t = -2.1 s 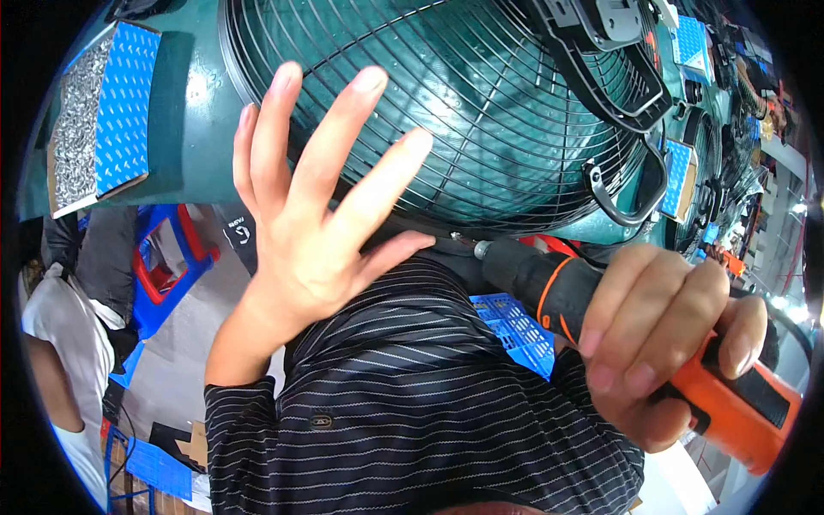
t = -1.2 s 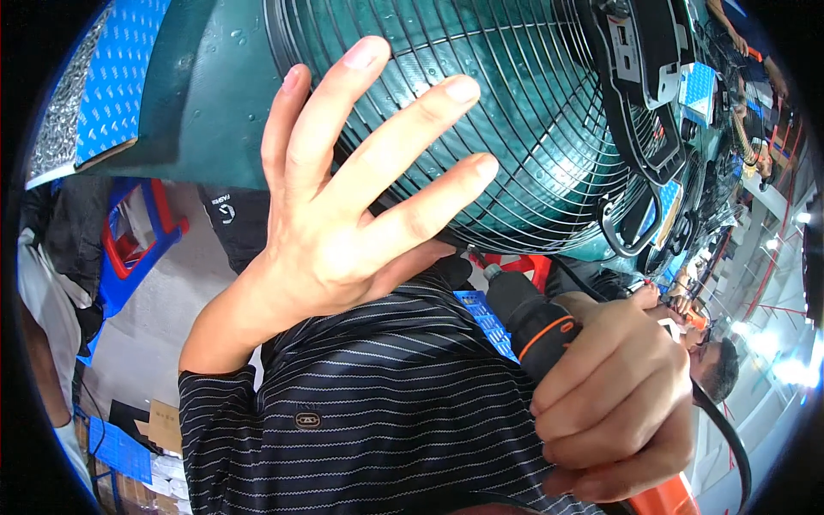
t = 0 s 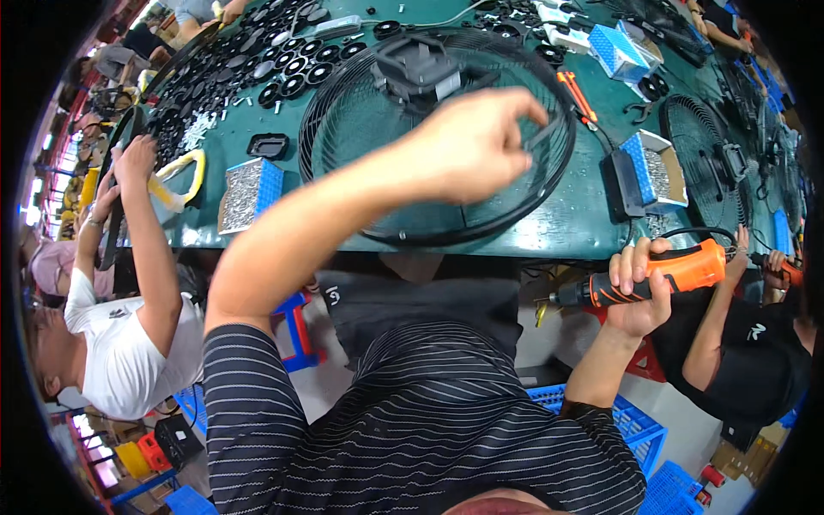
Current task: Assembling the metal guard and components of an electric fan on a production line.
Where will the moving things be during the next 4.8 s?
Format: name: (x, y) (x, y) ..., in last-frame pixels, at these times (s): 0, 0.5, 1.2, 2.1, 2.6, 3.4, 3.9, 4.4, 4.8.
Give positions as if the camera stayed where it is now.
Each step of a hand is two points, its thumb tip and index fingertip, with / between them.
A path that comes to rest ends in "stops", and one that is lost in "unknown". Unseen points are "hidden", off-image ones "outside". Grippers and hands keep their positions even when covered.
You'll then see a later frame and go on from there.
black wire fan guard with rim and motor base: (435, 131) (376, 64) outside (223, 62) (221, 76) stops
orange and black electric screwdriver: (644, 279) (624, 248) (576, 202) (605, 167) (585, 173) (592, 177) stops
black plastic rim ring: hidden hidden hidden hidden hidden (543, 488) outside hidden (432, 147)
left hand: (523, 162)/(539, 119) outside unknown
right hand: (658, 278)/(659, 245) (627, 238)/(624, 210) (592, 186)/(580, 171) (583, 152)/(581, 157) (562, 187)/(587, 174) (580, 476)/(563, 485) outside unknown

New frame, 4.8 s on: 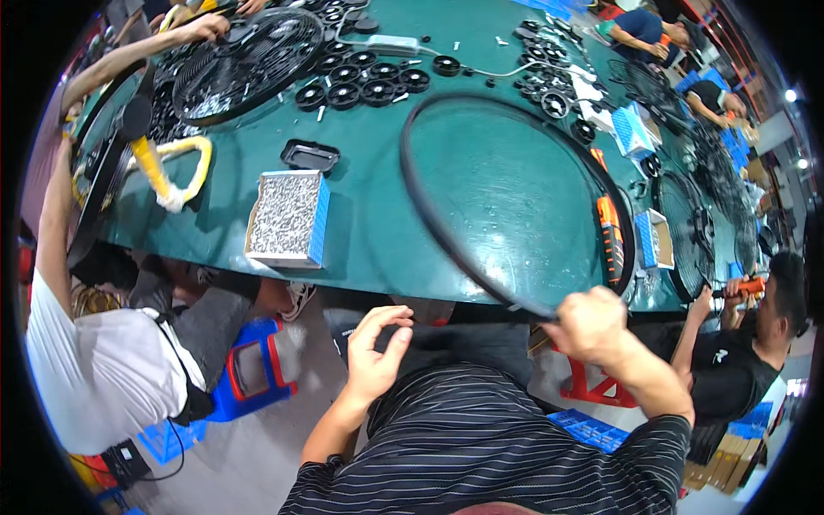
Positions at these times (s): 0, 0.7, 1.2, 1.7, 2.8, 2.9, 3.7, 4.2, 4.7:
black plastic rim ring: (515, 206) (467, 239) (471, 234) (465, 243) (460, 228) (459, 227) (479, 222) (522, 209) (478, 196)
left hand: (408, 330)/(407, 310) (372, 307)/(399, 303) (423, 331)/(415, 313) (371, 328)/(366, 306) (366, 340)/(365, 308) (367, 339)/(365, 308) (389, 332)/(380, 303) (422, 150)/(438, 135) (390, 184)/(386, 183)
right hand: (551, 331)/(564, 326) (593, 305)/(587, 311) (585, 309)/(560, 319) (571, 309)/(569, 298) (594, 264)/(593, 254) (596, 261)/(595, 251) (622, 204)/(610, 213) (604, 71)/(599, 67) (539, 322)/(517, 324)

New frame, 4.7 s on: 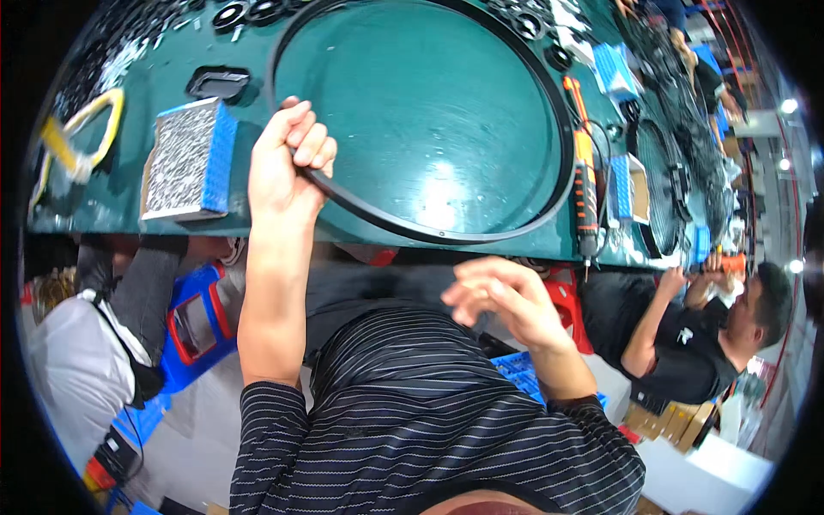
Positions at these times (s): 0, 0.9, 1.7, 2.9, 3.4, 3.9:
black plastic rim ring: (422, 116) (443, 75) (418, 122) (416, 116) stops
black wire fan guard with motor base: hidden hidden hidden (668, 62) (683, 56) (719, 45)
left hand: (300, 103)/(296, 102) (386, 227)/(349, 187) (294, 197)/(295, 133) (320, 180)/(284, 150) (332, 178)/(285, 134) (368, 41)/(340, 7)
right hand: (493, 280)/(466, 279) (519, 244)/(495, 231) (537, 234)/(530, 233) (678, 89)/(688, 81) unknown

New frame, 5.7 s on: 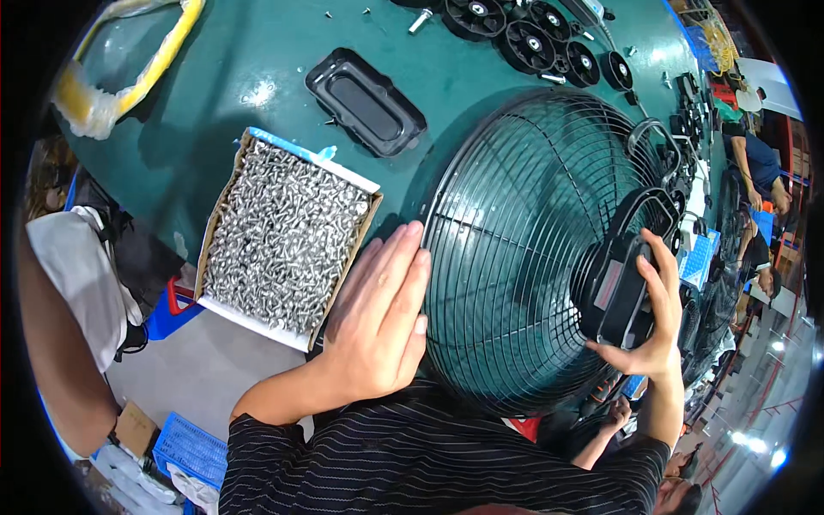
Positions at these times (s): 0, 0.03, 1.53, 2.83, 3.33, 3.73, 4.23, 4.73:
orange and black electric screwdriver: (619, 366) (619, 366) (619, 366) (619, 366) (619, 366) (619, 366) (619, 366) (625, 343)
black plastic rim ring: (541, 251) (541, 251) (532, 252) (512, 245) (501, 237) (477, 223) (531, 258) (531, 258)
black wire fan guard with motor base: (554, 255) (553, 254) (535, 246) (535, 255) (520, 243) (491, 224) (545, 264) (545, 264)
left hand: (417, 320)/(423, 251) (415, 320)/(424, 252) (416, 259)/(411, 187) (296, 110)/(294, 67) (227, 88)/(251, 70) (170, 86)/(186, 56) (386, 195)/(414, 93) (269, 224)/(260, 199)
right hand: (599, 338)/(638, 256) (600, 339)/(639, 255) (640, 345)/(640, 321) (549, 407)/(602, 370) (540, 410)/(595, 378) (539, 410)/(594, 381) (561, 411)/(602, 392) (602, 356)/(637, 349)

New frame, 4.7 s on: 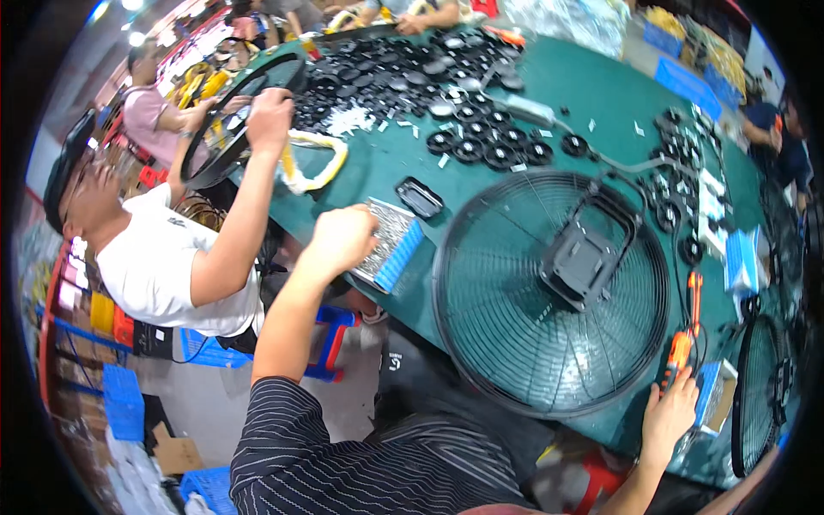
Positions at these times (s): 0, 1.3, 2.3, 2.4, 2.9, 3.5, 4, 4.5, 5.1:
orange and black electric screwdriver: (675, 364) (708, 440) (712, 446) (715, 444) (736, 386) (723, 360) (716, 348) (720, 351) (713, 343)
small silver screw: hidden (566, 349) (593, 389) (594, 394) (667, 366) hidden hidden hidden hidden
left hand: (372, 240)/(370, 230) (572, 359)/(575, 349) (610, 391)/(625, 388) (612, 396)/(623, 393) (664, 343)/(668, 354) (658, 349)/(654, 352) (663, 358)/(668, 361) (649, 350)/(649, 352) (647, 345)/(649, 352)
right hand: (657, 392)/(692, 368) (720, 435)/(738, 408) (722, 497)/(751, 452) (721, 495)/(750, 450) (758, 403)/(771, 353) (736, 360)/(743, 320) (723, 347)/(730, 308) (705, 338)/(726, 304) (691, 357)/(708, 321)

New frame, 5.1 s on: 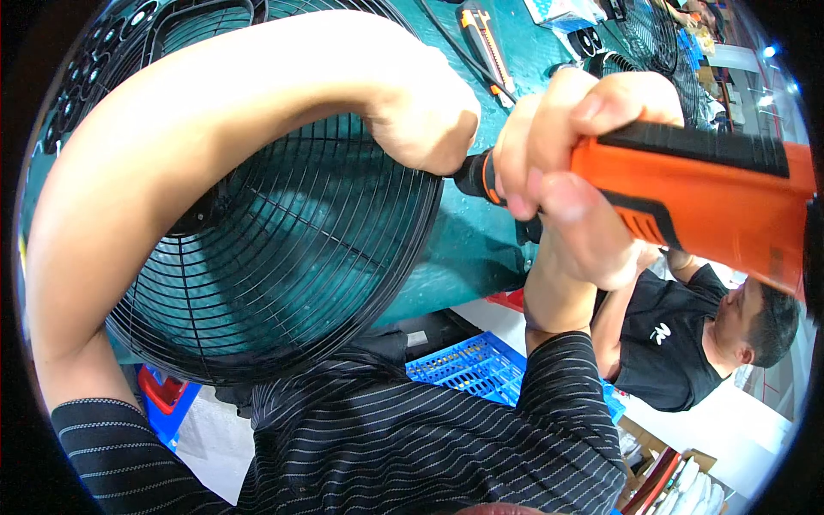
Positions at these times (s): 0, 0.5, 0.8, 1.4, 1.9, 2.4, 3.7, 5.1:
orange and black electric screwdriver: (624, 187) (633, 159) (624, 167) (626, 250) (618, 266) (576, 303) (565, 373) (446, 435)
black plastic rim ring: (277, 191) (277, 191) (277, 191) (277, 191) (286, 186) (233, 202) (124, 244) (124, 244)
black wire fan guard with motor base: (260, 196) (260, 196) (260, 196) (260, 196) (337, 211) (221, 233) (118, 230) (118, 230)
left hand: (420, 151)/(435, 153) (439, 142)/(471, 140) (390, 122)/(444, 72) (265, 373)/(224, 319) (273, 372)/(239, 323) (244, 352)/(206, 272) (186, 397)/(186, 388) (324, 333)/(274, 348)
right hand: (536, 200)/(566, 94) (529, 159)/(564, 58) (622, 163)/(626, 98) (613, 258)/(633, 240) (615, 248)/(637, 216) (567, 270)/(597, 216) (640, 407)/(673, 326) outside/(545, 494)

